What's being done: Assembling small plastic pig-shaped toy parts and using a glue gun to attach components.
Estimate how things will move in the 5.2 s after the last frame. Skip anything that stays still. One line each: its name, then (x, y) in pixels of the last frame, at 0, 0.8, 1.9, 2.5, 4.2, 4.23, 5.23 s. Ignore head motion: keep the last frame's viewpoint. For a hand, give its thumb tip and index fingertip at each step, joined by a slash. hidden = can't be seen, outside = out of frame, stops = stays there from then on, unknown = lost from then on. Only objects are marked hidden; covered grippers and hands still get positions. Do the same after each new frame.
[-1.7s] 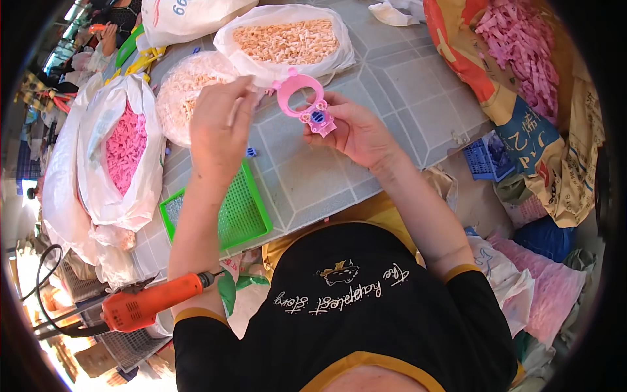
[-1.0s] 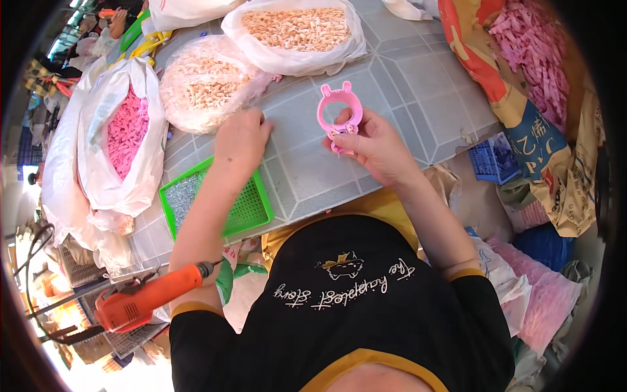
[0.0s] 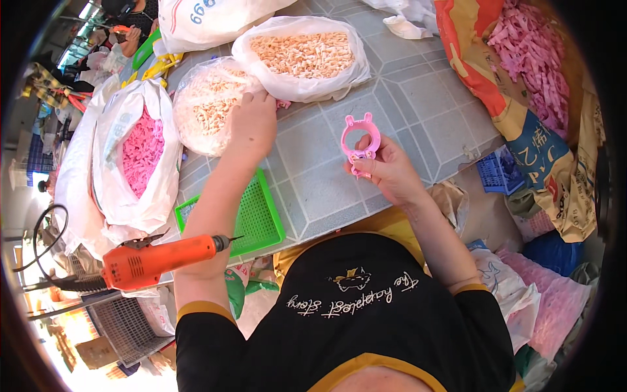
pink pig-shaped toy frame with blue insert: (362, 145) (364, 144) (340, 202) (334, 212) (344, 187) (344, 188) (332, 168)
small pink plastic lever: hidden hidden (333, 166) (341, 176) (348, 176) (348, 176) hidden
orange electric screwdriver: (160, 262) (160, 262) (160, 262) (160, 262) (160, 262) (160, 262) (142, 288)
left hand: (265, 112)/(270, 101) (275, 121)/(280, 109) (326, 172)/(329, 158) (330, 181)/(335, 170) (337, 185)/(345, 172) (336, 184)/(344, 172) (137, 308)/(130, 262)
right hand: (356, 163)/(359, 146) (360, 162)/(362, 146) (355, 198)/(353, 186) (351, 207)/(346, 196) (358, 198)/(345, 186) (358, 199)/(345, 186) (333, 177)/(318, 154)

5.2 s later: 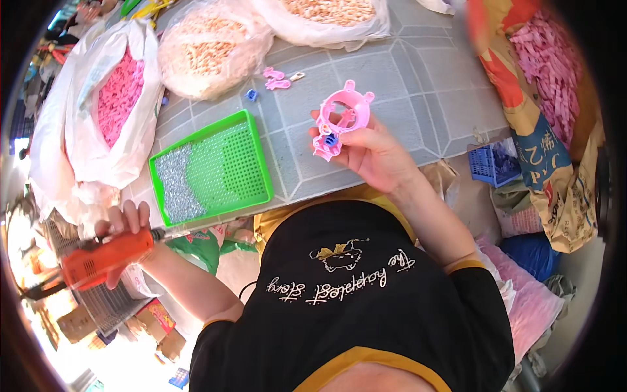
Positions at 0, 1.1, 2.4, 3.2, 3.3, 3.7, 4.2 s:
pink pig-shaped toy frame with blue insert: (340, 122) (288, 124) (281, 124) (283, 127) (283, 126) (278, 129) (280, 119)
orange electric screwdriver: (108, 258) (139, 161) (159, 172) (150, 142) (152, 145) (134, 198) (179, 177)
left hand: (105, 281)/(95, 225) (194, 142)/(180, 125) (246, 147)/(233, 125) (205, 122)/(190, 104) (207, 122)/(191, 106) (210, 159)/(192, 125) (276, 154)/(262, 140)
right hand: (342, 131)/(324, 104) (281, 106)/(277, 104) (278, 111)/(274, 113) stops

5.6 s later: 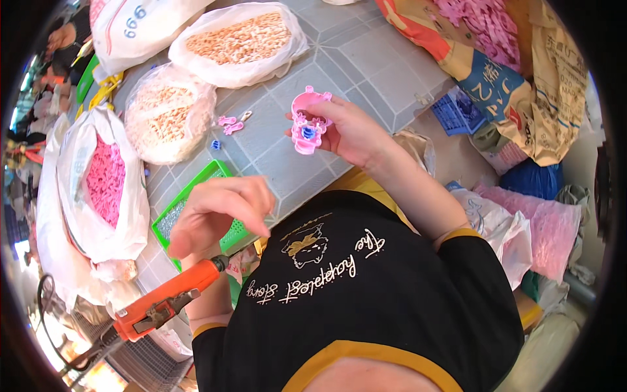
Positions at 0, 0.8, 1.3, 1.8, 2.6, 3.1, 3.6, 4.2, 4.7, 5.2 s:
pink pig-shaped toy frame with blue insert: (310, 121) (422, 162) hidden hidden hidden hidden hidden hidden hidden hidden
handful of small pink plastic parts: hidden hidden hidden hidden hidden hidden hidden (118, 166) (99, 148) (240, 122)
left hand: (156, 256)/(260, 236) (208, 236)/(259, 216) (224, 231)/(260, 215) (230, 186)/(229, 178) (197, 157)/(195, 150) (110, 180)/(110, 186) (144, 165)/(122, 158) (127, 172)/(120, 171) (107, 148)/(103, 145) (243, 138)/(239, 105)
right hand: (308, 100)/(295, 105) (425, 154)/(423, 151) (390, 172)/(392, 169) (426, 163)/(427, 156) (243, 126)/(233, 117) (260, 137)/(245, 119) (267, 123)/(258, 110) (271, 120)/(260, 111) (274, 113)/(263, 104) (276, 112)/(265, 97)

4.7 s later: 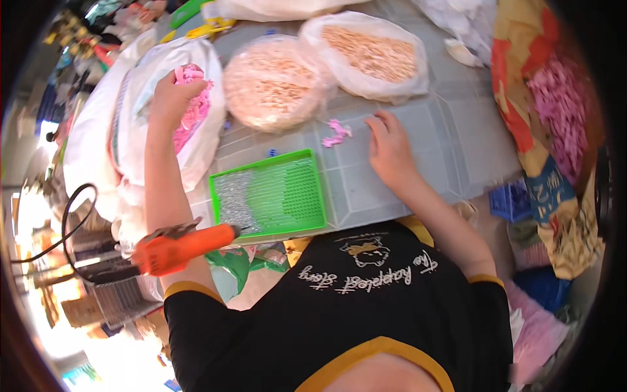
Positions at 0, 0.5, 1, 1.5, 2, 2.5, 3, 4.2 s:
handful of small pink plastic parts: (191, 78) (344, 126) (326, 134) stops
green woven plastic sack: (237, 268) (237, 268) (237, 268) (237, 268) (237, 268) (222, 268) (231, 276) (249, 261)
left hand: (201, 83)/(197, 79) (342, 142)/(350, 111) (317, 115)/(318, 98) (281, 126)/(280, 117) (211, 284)/(210, 281) (243, 282)/(234, 279) (280, 268)/(277, 259) (255, 233)/(257, 232)
right hand: (376, 133)/(371, 121) (379, 133)/(378, 116) (358, 144)/(358, 122) (355, 143)/(361, 119) (367, 139)/(369, 132) (415, 210)/(408, 210) (337, 247)/(330, 245) (274, 256)/(275, 255)

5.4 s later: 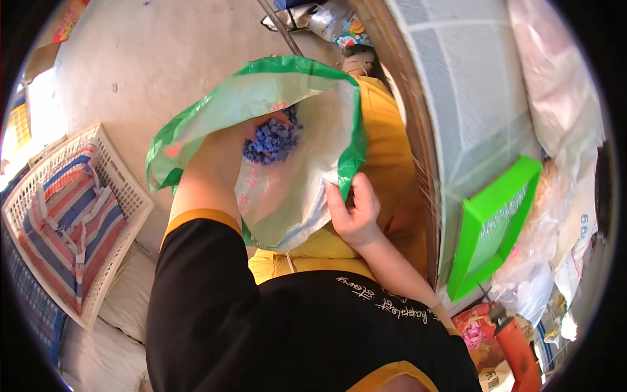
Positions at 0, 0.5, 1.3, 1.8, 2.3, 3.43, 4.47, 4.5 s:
green woven plastic sack: (269, 147) (268, 177) (354, 319) stops
handful of small blue plastic parts: (271, 140) (271, 130) (358, 286) (544, 224) (531, 201) stops
left hand: (294, 105)/(298, 112) (271, 116)/(291, 126) (363, 339)/(404, 308) (563, 238)/(559, 229) (562, 144)/(543, 117) (442, 308)/(452, 308) (462, 286)/(463, 289) (461, 284)/(463, 288)
right hand: (326, 186)/(335, 185) (330, 188)/(350, 181) (387, 364)/(416, 353) (557, 258)/(565, 240) (577, 228)/(574, 198) (469, 296)/(476, 295) (459, 316)/(456, 314) (458, 318)/(455, 316)

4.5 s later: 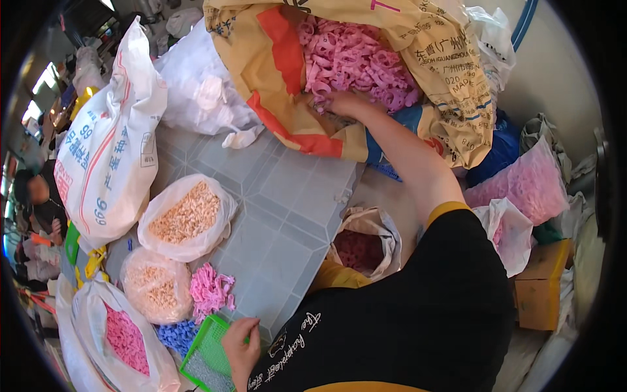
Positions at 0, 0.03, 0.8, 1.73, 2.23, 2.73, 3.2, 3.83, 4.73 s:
bunch of pink pig-shaped toy frames: (331, 96) (333, 96) (326, 106) (318, 93) (313, 94) (300, 96) stops
pink pig-shaped toy frame: hidden hidden hidden hidden hidden hidden (260, 246) (201, 253) (196, 274)
left hand: (253, 324)/(253, 320) (253, 324)/(253, 320) (253, 318)/(252, 311) (252, 316)/(251, 309) (248, 315)/(249, 308) (255, 326)/(254, 318) (205, 311)/(201, 305) (147, 309)/(144, 305) (197, 313)/(191, 307)
right hand: (328, 101)/(331, 100) (330, 99)/(333, 99) (316, 99)/(311, 83) (327, 90)/(335, 78) (324, 105)/(312, 89) (340, 85)/(337, 72) (258, 234)/(236, 226) (204, 240)/(187, 253) (208, 279)/(189, 262)

